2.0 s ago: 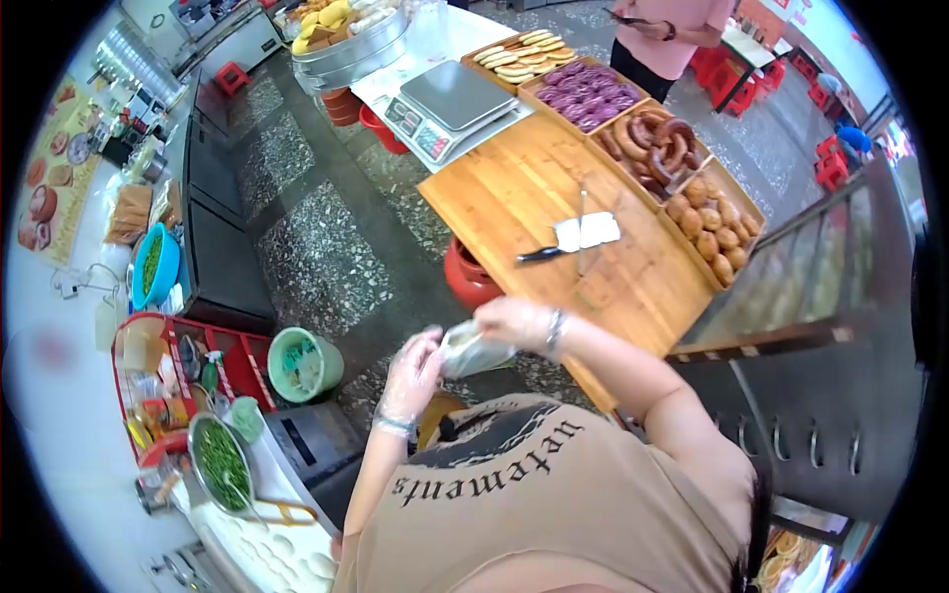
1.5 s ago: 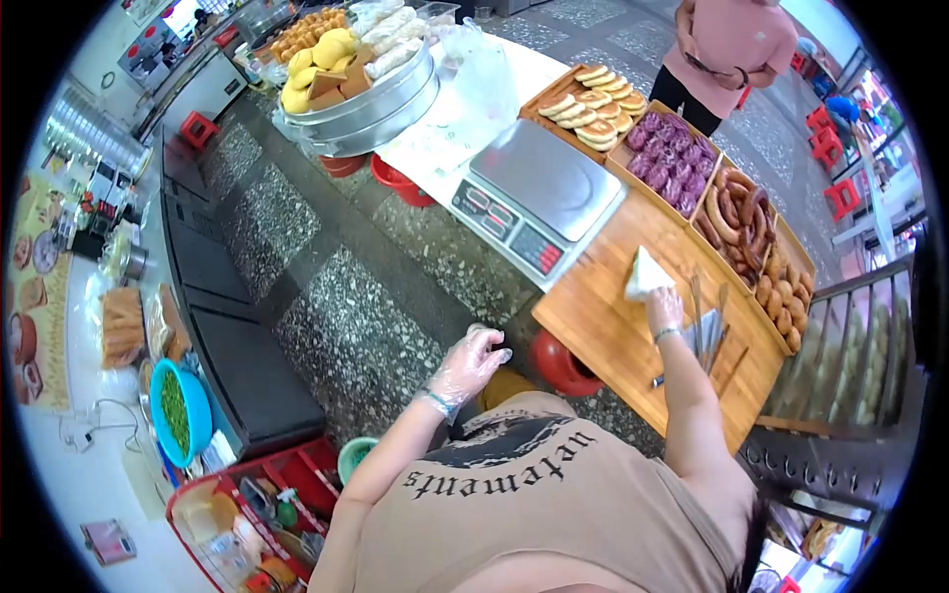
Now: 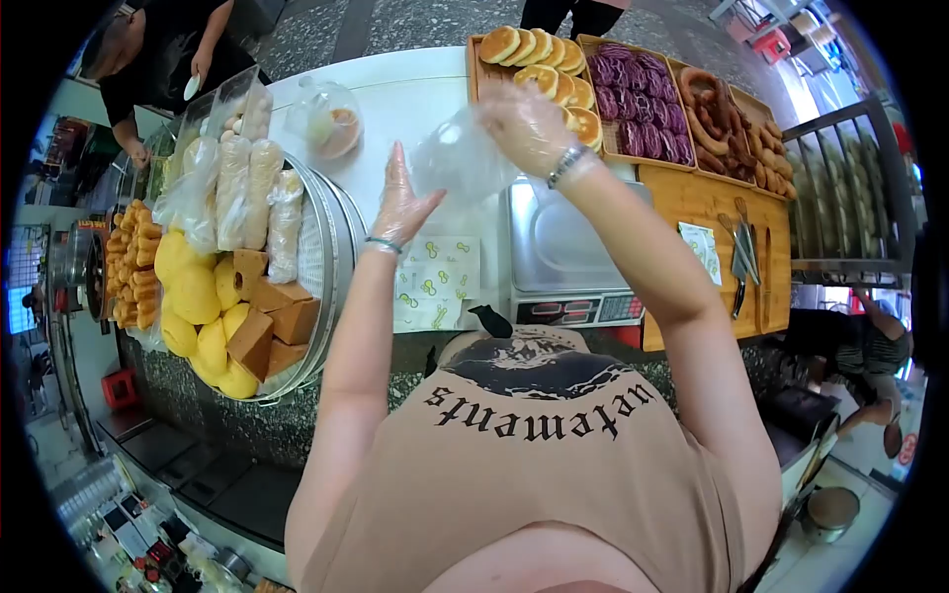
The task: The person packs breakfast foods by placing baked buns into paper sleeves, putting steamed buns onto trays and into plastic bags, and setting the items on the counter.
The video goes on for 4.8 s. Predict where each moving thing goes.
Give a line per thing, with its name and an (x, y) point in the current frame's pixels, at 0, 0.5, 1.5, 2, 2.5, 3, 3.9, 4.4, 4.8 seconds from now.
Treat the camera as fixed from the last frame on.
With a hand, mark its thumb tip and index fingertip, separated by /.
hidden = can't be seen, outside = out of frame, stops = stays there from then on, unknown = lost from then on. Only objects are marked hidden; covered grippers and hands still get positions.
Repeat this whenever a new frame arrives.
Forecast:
filled white paper sleeve with green print: (700, 252) (700, 252) (700, 252) (700, 252) (691, 253) (660, 285) (613, 248) (575, 109) (472, 109)
clear plastic bag: (460, 156) (571, 188) (566, 225) (614, 255) (565, 256) (579, 242) (593, 236) (553, 71) (434, 26)
left hand: (436, 196)/(400, 150) (525, 186)/(522, 115) (555, 208)/(549, 200) (615, 301)/(644, 280) (582, 251)/(572, 225) (592, 250)/(578, 229) (569, 286)/(576, 289) outside (398, 26)/(398, 24)
right hand: (487, 118)/(489, 114) (648, 153)/(634, 145) (692, 253)/(686, 253) (721, 231)/(722, 235) (697, 249)/(696, 258) (680, 257)/(659, 243) (682, 248)/(672, 252) outside (427, 5)/(428, 10)

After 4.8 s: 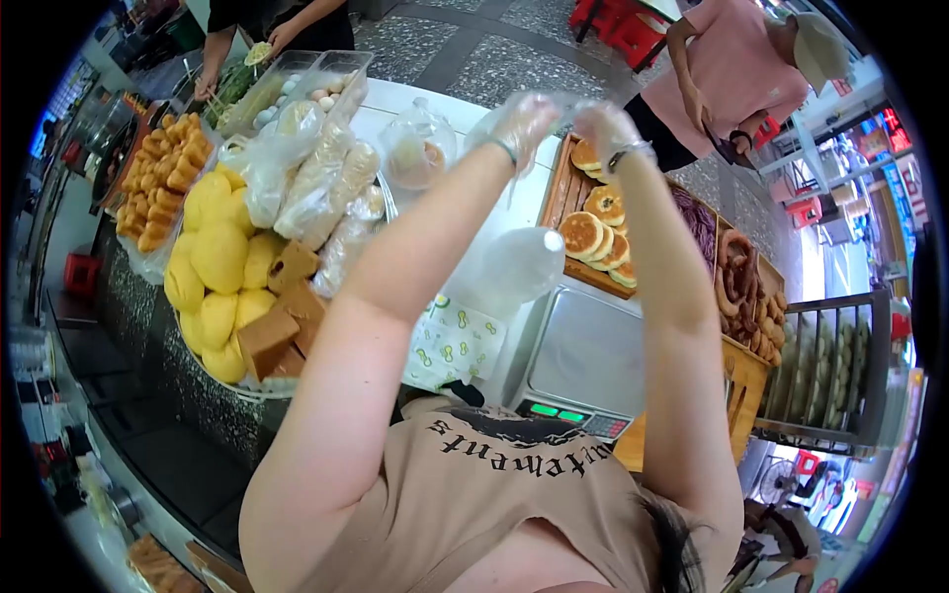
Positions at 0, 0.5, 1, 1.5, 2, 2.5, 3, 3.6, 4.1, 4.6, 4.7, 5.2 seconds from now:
filled white paper sleeve with green print: (568, 218) (502, 185) stops
clear plastic bag: (560, 119) (502, 180) stops
left hand: (558, 120)/(554, 113) (501, 278)/(504, 243) (555, 387)/(563, 376) (565, 435)/(561, 421) (564, 445)/(552, 438) (568, 427)/(580, 421) (574, 425)/(580, 428) (519, 320)/(547, 311) (513, 314)/(534, 308) (564, 444)/(579, 421) (560, 434)/(571, 415) (557, 399)/(561, 356)
right hand: (584, 110)/(581, 114) (601, 241)/(596, 238) (549, 385)/(530, 386) (607, 354)/(589, 360) (611, 334)/(604, 317) (526, 358)/(538, 335) (558, 365)/(556, 348) (479, 433)/(473, 425) (493, 439)/(490, 439) (552, 408)/(547, 436) (548, 407)/(540, 432) (532, 427)/(559, 372)

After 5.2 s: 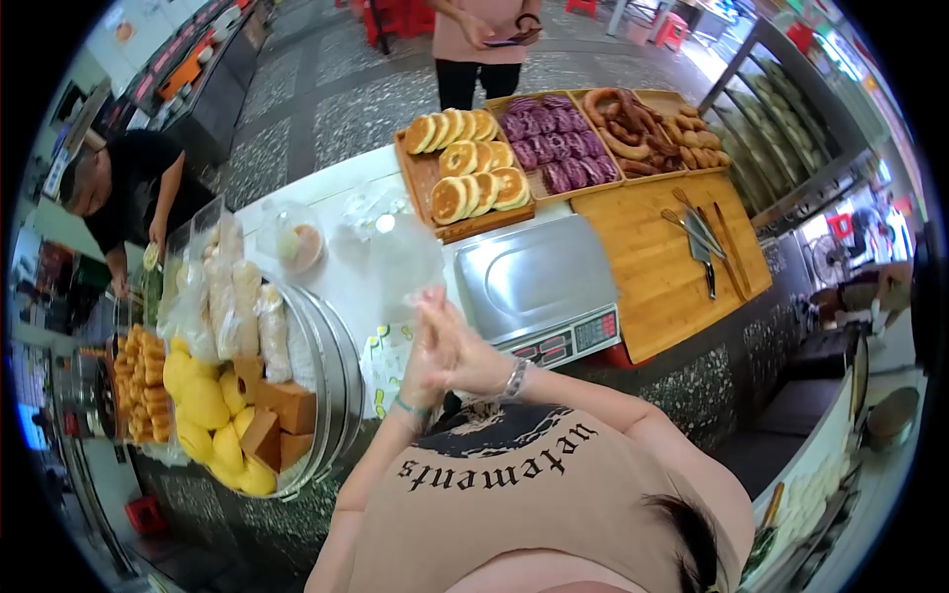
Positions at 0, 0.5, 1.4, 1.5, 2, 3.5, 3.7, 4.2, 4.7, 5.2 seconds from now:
left hand: (451, 333)/(437, 298) (472, 358)/(473, 322) (504, 373)/(517, 348) (501, 363)/(513, 338) (490, 362)/(466, 306) (467, 338)/(447, 299) (477, 344)/(445, 297) (471, 343)/(412, 293) (412, 335)/(388, 323) (404, 336)/(386, 356)
right hand: (427, 367)/(420, 311) (424, 383)/(410, 342) (475, 416)/(455, 379) (467, 414)/(444, 368) (449, 400)/(456, 307) (438, 371)/(437, 301) (437, 380)/(431, 304) (443, 372)/(450, 288) (472, 339)/(490, 298) (493, 316)/(522, 329)

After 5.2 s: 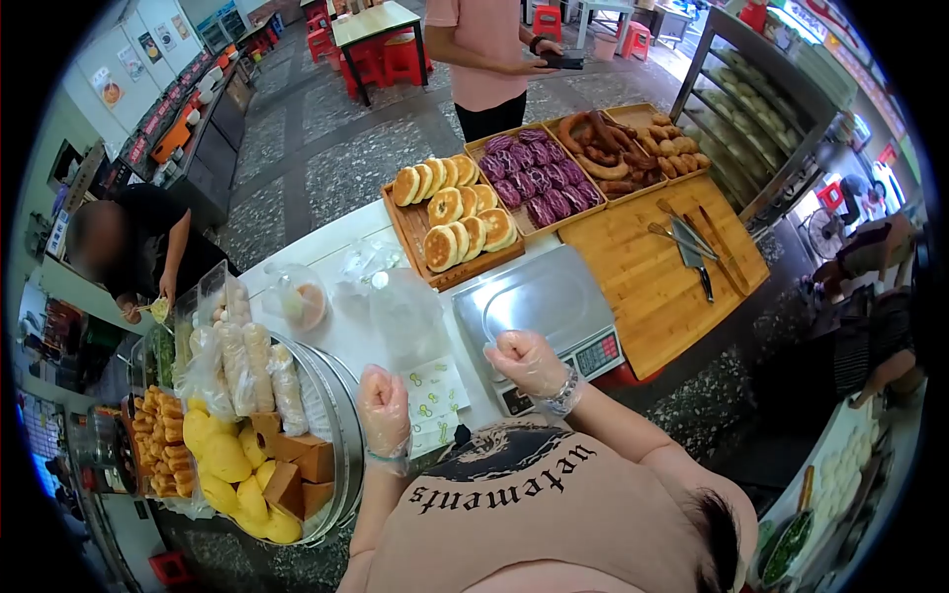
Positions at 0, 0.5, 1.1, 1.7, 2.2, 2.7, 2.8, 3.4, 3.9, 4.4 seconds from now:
left hand: (406, 383)/(391, 402) (459, 394)/(446, 408) (445, 390)/(437, 409) (453, 394)/(446, 409) (452, 390)/(448, 400) (475, 382)/(486, 369) (466, 377)/(488, 369) (438, 346)/(461, 343) (456, 359)/(425, 328) (471, 389)/(463, 341)
right hand: (486, 356)/(515, 364) (465, 406)/(456, 387) (724, 46)/(744, 37) (741, 42)/(755, 29) (686, 71)/(681, 55) (447, 408)/(450, 416) (450, 401)/(453, 422) (452, 359)/(441, 372) (435, 425)/(431, 337) (430, 440)/(410, 372)

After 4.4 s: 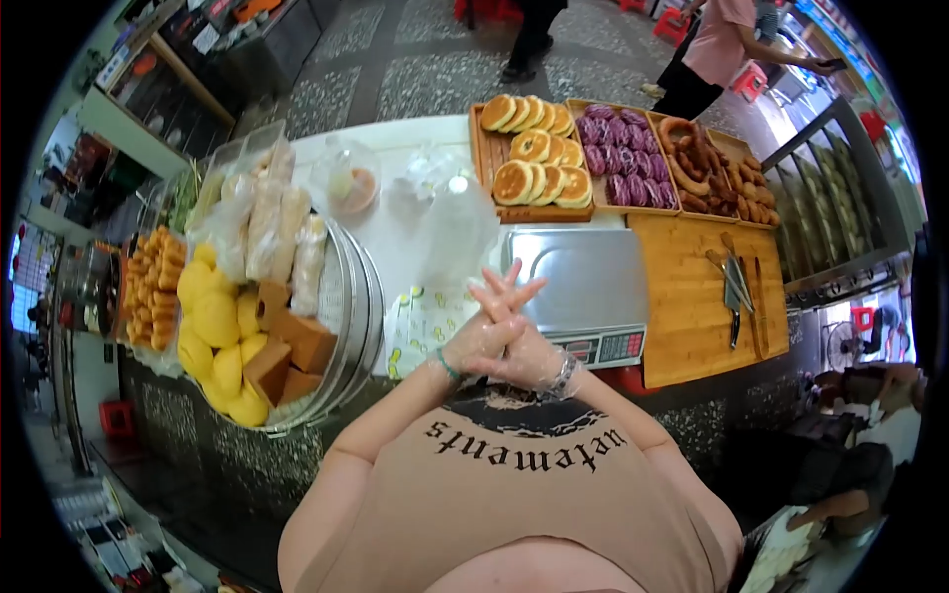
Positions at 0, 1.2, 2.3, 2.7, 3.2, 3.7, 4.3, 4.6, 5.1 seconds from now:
stack of flat printed paper sleeves: (423, 323) (437, 326) (416, 356) (427, 342) (420, 339) (432, 330) (419, 335) stops
left hand: (523, 328)/(532, 277) (425, 332)/(404, 316) (418, 362)/(420, 361) (419, 355)/(413, 359) (431, 348)/(440, 352) (409, 348)/(380, 347) (415, 361)/(423, 369) (427, 358)/(442, 363) (424, 356)/(441, 362)
right hand: (466, 367)/(471, 287) (469, 313)/(480, 292) (418, 340)/(414, 321) (432, 333)/(436, 319) (417, 327)/(413, 302) (450, 323)/(471, 312) (433, 309)/(435, 287) (434, 315)/(431, 301) (433, 315)/(431, 299)

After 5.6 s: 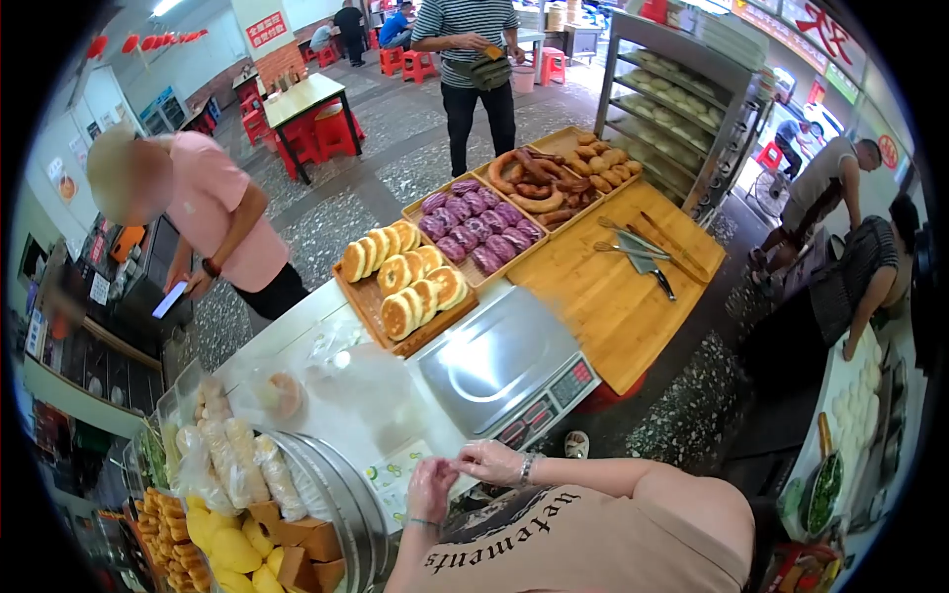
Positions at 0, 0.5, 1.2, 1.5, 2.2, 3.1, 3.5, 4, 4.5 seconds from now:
left hand: (437, 463)/(447, 463) (640, 336)/(661, 351) (633, 300)/(646, 302) (663, 283)/(669, 280) (545, 305)/(512, 311) (344, 361)/(322, 344) (339, 353)/(328, 352) (328, 339)/(321, 348) (344, 363)/(320, 358)
right hand: (461, 469)/(461, 462) (650, 324)/(665, 362) (660, 285)/(670, 316) (684, 266)/(697, 287) (679, 288)/(668, 293) (649, 314)/(637, 317) (644, 313)/(634, 318) (646, 315)/(634, 320) (648, 320)/(636, 322)

